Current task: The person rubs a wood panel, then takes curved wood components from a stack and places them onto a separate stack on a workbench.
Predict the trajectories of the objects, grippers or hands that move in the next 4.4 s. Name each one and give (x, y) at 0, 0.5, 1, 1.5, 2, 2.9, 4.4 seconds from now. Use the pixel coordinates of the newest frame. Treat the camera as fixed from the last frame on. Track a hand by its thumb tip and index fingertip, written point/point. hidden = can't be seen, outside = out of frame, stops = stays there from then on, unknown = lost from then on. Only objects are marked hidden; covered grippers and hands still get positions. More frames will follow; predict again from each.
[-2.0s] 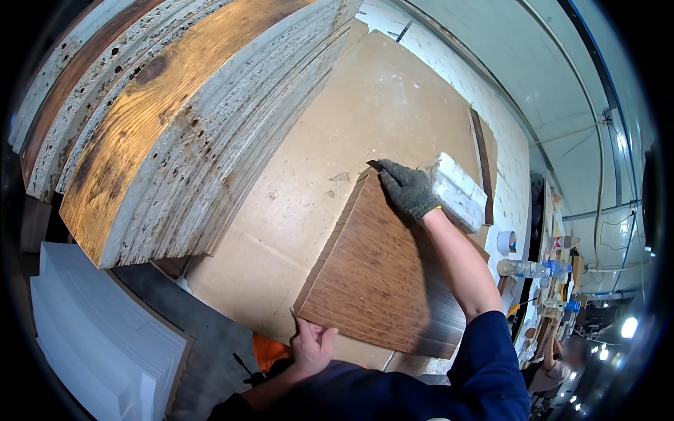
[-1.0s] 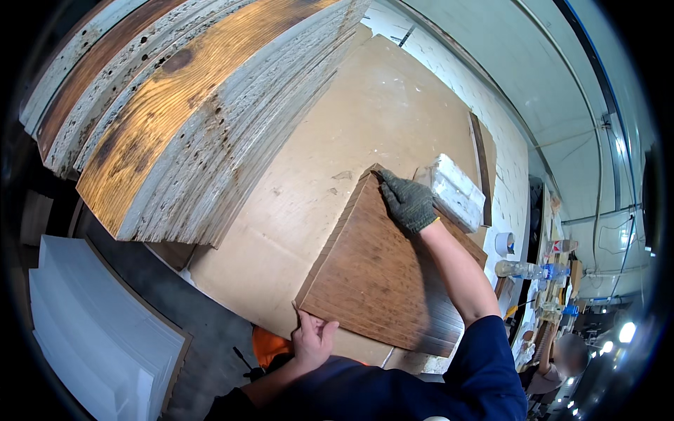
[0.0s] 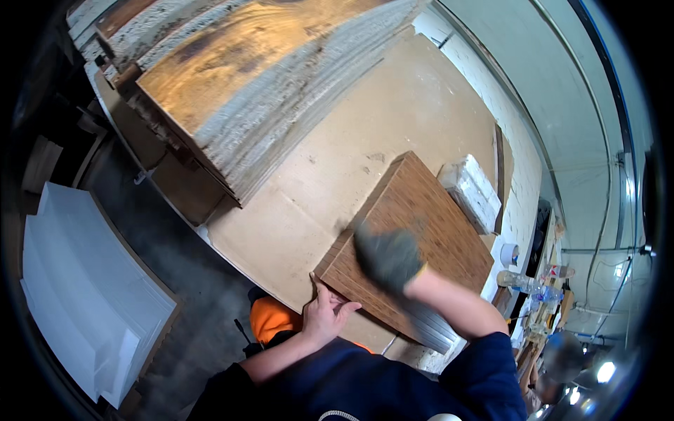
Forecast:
thin dark metal scraper blade: (352, 228) (365, 198) (431, 193) (483, 189) stops
small bundle of wood slats: (371, 302) (371, 302) (371, 302) (371, 302) (371, 302) (371, 302) (388, 308)
left hand: (355, 306)/(319, 274) (356, 304)/(317, 274) (352, 298)/(311, 268) (357, 302)/(313, 271) (353, 298)/(318, 270) (314, 287)/(283, 253) (305, 236)/(297, 221)
right hand: (360, 268)/(353, 253) (370, 223)/(370, 204) (402, 232)/(398, 220) (370, 196)/(369, 186) (333, 286)/(333, 271) (400, 341)/(437, 304) (412, 336)/(445, 327)

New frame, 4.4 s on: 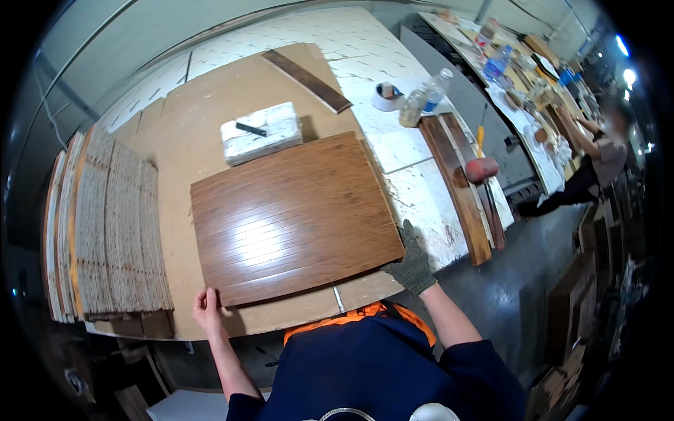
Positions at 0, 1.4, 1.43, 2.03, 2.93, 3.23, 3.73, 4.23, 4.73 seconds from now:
small bundle of wood slats: (314, 274) (312, 286) (312, 288) (276, 353) (276, 410) (245, 412) (163, 387) (72, 296) (72, 281)
left hand: (212, 292)/(207, 287) (252, 321)/(229, 286) (251, 324)/(227, 289) (233, 393)/(209, 359) outside outside outside (97, 393)/(108, 375) (85, 373)/(101, 358)
right hand: (381, 265)/(404, 224) (404, 275)/(411, 238) (407, 276)/(415, 239) (399, 299)/(390, 248) (301, 354)/(274, 318) (254, 365)/(239, 322) (118, 269)/(122, 244) (56, 152)/(68, 152) (63, 147)/(72, 146)

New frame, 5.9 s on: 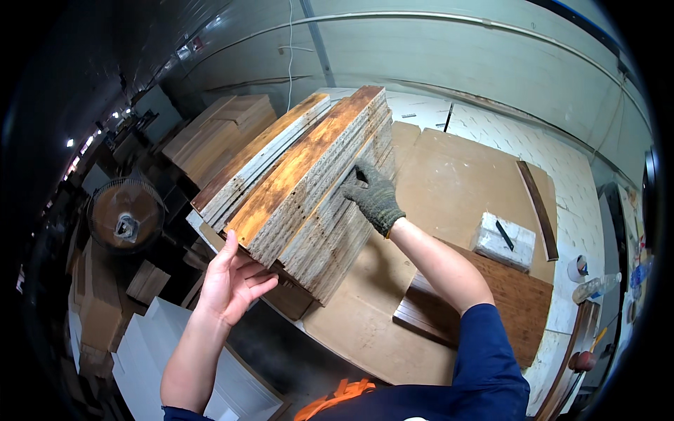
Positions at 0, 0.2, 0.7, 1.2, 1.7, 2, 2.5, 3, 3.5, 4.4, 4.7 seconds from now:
small bundle of wood slats: (311, 168) (315, 160) (316, 158) (314, 160) (312, 150) stops
left hand: (227, 230)/(263, 254) (234, 220)/(269, 249) (237, 219)/(271, 247) (236, 221)/(265, 248) (291, 348)/(283, 326) (364, 342)/(358, 320) (399, 291)/(395, 280) (399, 290)/(396, 282) (425, 239)/(420, 241) stops
right hand: (341, 188)/(353, 164) (340, 189)/(352, 165) (365, 146)/(373, 125) (360, 149)/(378, 123) (483, 313)/(505, 288) (513, 374)/(540, 364) (504, 362)/(533, 345) (507, 362)/(536, 342) (513, 354)/(538, 345) (513, 355)/(537, 345) unknown

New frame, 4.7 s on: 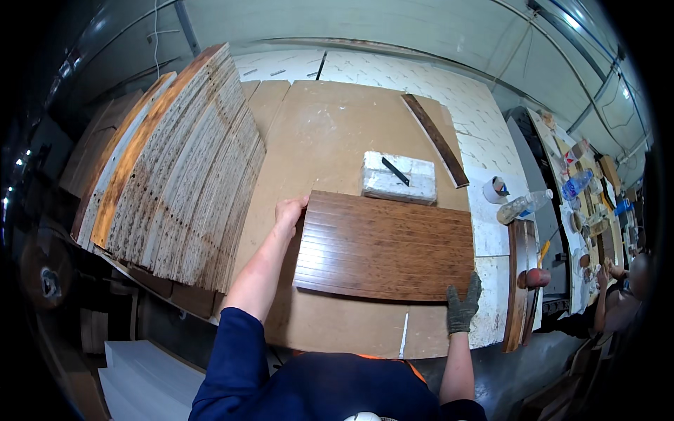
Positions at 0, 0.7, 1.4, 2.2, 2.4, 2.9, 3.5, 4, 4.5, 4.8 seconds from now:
thin dark metal scraper blade: (396, 172) (396, 172) (396, 172) (396, 172) (396, 172) (396, 169) (328, 246) (303, 274) stops
left hand: (306, 196)/(306, 203) (299, 260)/(293, 233) (306, 285)/(293, 263) (291, 265)/(294, 267) (290, 265)/(293, 267) (296, 267)/(297, 267) (325, 290)/(304, 269) (310, 278)/(308, 269) (305, 273)/(309, 267) (306, 274)/(309, 268)

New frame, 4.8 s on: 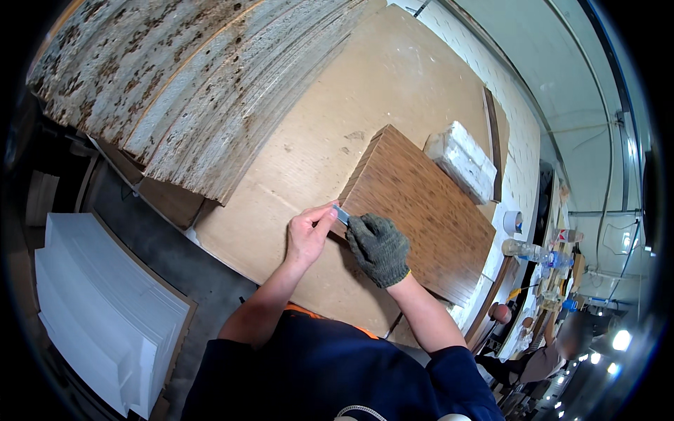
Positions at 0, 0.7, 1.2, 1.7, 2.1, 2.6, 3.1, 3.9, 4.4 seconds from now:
thin dark metal scraper blade: (344, 218) (340, 215) (367, 203) (378, 194) (365, 197) (376, 151) (360, 181) (331, 236) (327, 244)
left hand: (332, 213)/(336, 207) (328, 211)/(332, 209) (326, 204)/(331, 205) (333, 198)/(330, 200) (329, 208)/(320, 201) (341, 248)/(335, 232) (348, 263)/(337, 234) (350, 263)/(342, 235) (352, 266)/(344, 240)
right hand: (354, 235)/(353, 224) (351, 233)/(352, 222) (371, 216)/(376, 201) (389, 208)/(394, 196) (376, 207)/(380, 196) (389, 166)/(388, 157) (368, 209)/(365, 202) (351, 231)/(342, 221) (348, 235)/(343, 223)

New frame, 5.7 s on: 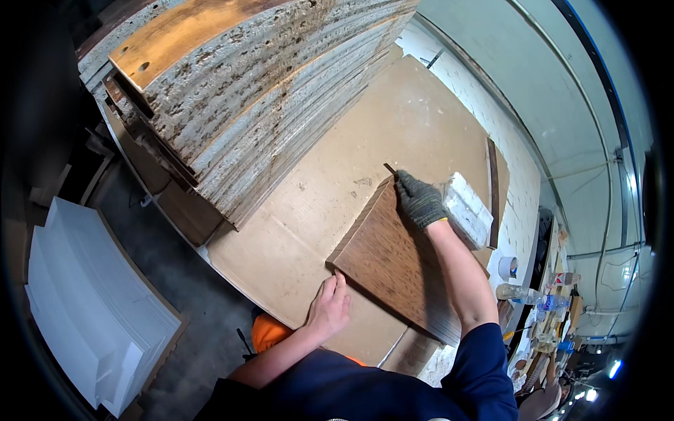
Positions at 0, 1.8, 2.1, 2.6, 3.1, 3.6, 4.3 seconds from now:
thin dark metal scraper blade: (392, 171) (318, 303) (471, 204) stops
left hand: (347, 297)/(338, 269) (344, 298)/(338, 271) (340, 295)/(328, 262) (312, 280)/(302, 254) (336, 268)/(327, 222) (331, 212)/(331, 207) (323, 271)/(331, 223)
right hand: (402, 183)/(402, 171) (345, 309)/(338, 299) (475, 211)/(477, 203) (463, 257)/(486, 241) (420, 341)/(453, 321) (418, 329)/(450, 314) (423, 326)/(447, 314)

